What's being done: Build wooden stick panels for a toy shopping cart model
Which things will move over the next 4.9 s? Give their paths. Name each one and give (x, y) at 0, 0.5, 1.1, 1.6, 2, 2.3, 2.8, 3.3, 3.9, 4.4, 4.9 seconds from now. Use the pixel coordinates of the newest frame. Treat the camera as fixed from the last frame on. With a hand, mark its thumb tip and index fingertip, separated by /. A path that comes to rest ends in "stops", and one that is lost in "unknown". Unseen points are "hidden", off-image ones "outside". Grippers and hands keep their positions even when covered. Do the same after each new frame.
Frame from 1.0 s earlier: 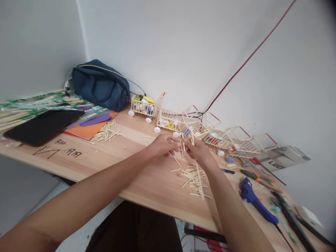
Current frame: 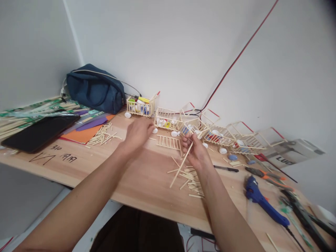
long wooden stick: (185, 159) (177, 148) (179, 149) (177, 147) (176, 143) (177, 146) (193, 140) (193, 139) (196, 139) stops
shorter wooden stick: hidden (184, 146) (185, 147) (186, 148) (180, 152) (178, 153) (190, 146) (190, 145) (192, 146) (192, 143) (189, 143)
left hand: (155, 130)/(154, 132) (177, 152)/(175, 157) (183, 155)/(174, 159) (184, 150)/(176, 155) (182, 147)/(175, 152) (184, 149)/(176, 155) (185, 159)/(183, 161) (187, 157)/(182, 161) (187, 160)/(185, 161) (187, 154)/(183, 159) (185, 153)/(180, 158)
right hand: (193, 128)/(188, 137) (193, 129)/(181, 136) (190, 132)/(178, 141) (193, 134)/(188, 139) (178, 141)/(177, 147) (175, 142)/(177, 147) (191, 135)/(193, 141) (190, 136)/(191, 142) (192, 136)/(192, 141) (193, 135)/(192, 139) (189, 136)/(189, 141)

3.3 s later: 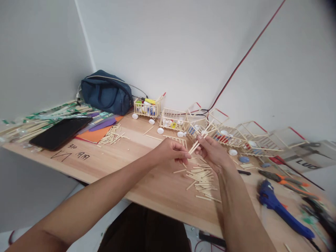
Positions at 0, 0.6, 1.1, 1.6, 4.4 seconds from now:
long wooden stick: (200, 139) (202, 139) (203, 137) (201, 137) (158, 155)
shorter wooden stick: (196, 145) (198, 145) (198, 143) (195, 143) (154, 164)
left hand: (193, 157)/(188, 161) (193, 160)/(191, 160) (193, 154)/(189, 159) (191, 153)/(186, 158) (163, 160)/(161, 161)

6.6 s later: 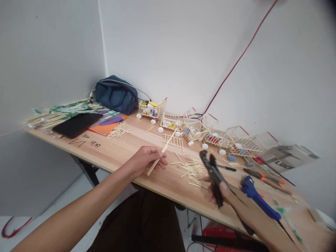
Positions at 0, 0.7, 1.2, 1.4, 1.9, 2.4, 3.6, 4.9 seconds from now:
long wooden stick: (162, 153) (162, 162) (159, 165) (158, 166) (156, 168) (143, 165) (123, 158) hidden
shorter wooden stick: (156, 162) (156, 171) (152, 174) (151, 175) (149, 177) (137, 172) (119, 164) hidden
black cutting pliers: (215, 178) (183, 168) (179, 169) (179, 169) (175, 168) (162, 163) (145, 154) (212, 140)
left hand: (166, 153)/(165, 158) (166, 164)/(167, 171) (163, 167)/(165, 173) (161, 167)/(163, 174) (161, 169)/(161, 176) (149, 164)/(149, 171) (134, 155)/(130, 162) (179, 143)/(178, 145)
right hand: (218, 181)/(204, 183) (186, 172)/(185, 189) (183, 172)/(183, 190) (182, 173)/(182, 189) (176, 174)/(179, 188) (162, 168)/(172, 183) (143, 156)/(156, 169) (210, 140)/(203, 147)

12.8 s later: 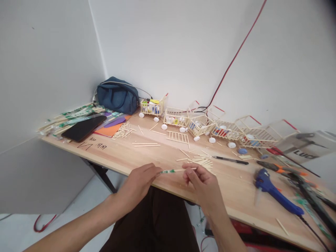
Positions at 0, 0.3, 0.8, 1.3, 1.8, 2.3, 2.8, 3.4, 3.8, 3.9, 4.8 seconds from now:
clear and green chopstick wrapper: (168, 172) (167, 176) (165, 174) (177, 177) (196, 186) (280, 170) hidden hidden hidden hidden hidden
wooden chopstick: (176, 171) (179, 173) (247, 183) (197, 186) (213, 197) (321, 188) (244, 173) (178, 159) (182, 148) (184, 144) (215, 146)
left hand: (155, 174)/(164, 175) (160, 178)/(168, 181) (151, 176)/(157, 180) (170, 189)/(171, 197) (191, 199)/(192, 209) (181, 193)/(184, 203) (171, 180)/(174, 186) (180, 164)/(179, 169) (180, 156)/(177, 164) (181, 153)/(178, 162) (189, 156)/(186, 157)
right hand: (186, 166)/(183, 168) (176, 171)/(171, 173) (266, 168)/(250, 173) (185, 193)/(181, 182) (198, 193)/(200, 203) (288, 169)/(289, 174) unknown

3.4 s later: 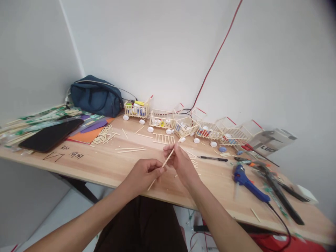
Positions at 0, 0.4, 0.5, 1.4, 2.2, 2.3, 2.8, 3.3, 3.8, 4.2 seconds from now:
wooden chopstick: (164, 165) (168, 153) (170, 149) (199, 148) (183, 153) (182, 154) (181, 146) (171, 165) (171, 158) (176, 160)
left hand: (166, 170)/(166, 175) (166, 161)/(163, 170) (167, 158)/(164, 167) (176, 159)/(173, 160) (168, 153)/(166, 156) (167, 153)/(166, 156) (170, 148)/(172, 148) (173, 139)/(172, 145) (172, 139)/(168, 143) (173, 140)/(168, 144)
right hand: (175, 144)/(166, 152) (172, 146)/(168, 146) (175, 142)/(170, 144) (200, 133)/(197, 138) (181, 145)/(181, 149) (181, 145)/(181, 149) (179, 139)/(181, 144) (175, 158)/(168, 156) (183, 152)/(178, 152) (174, 152)/(174, 154)

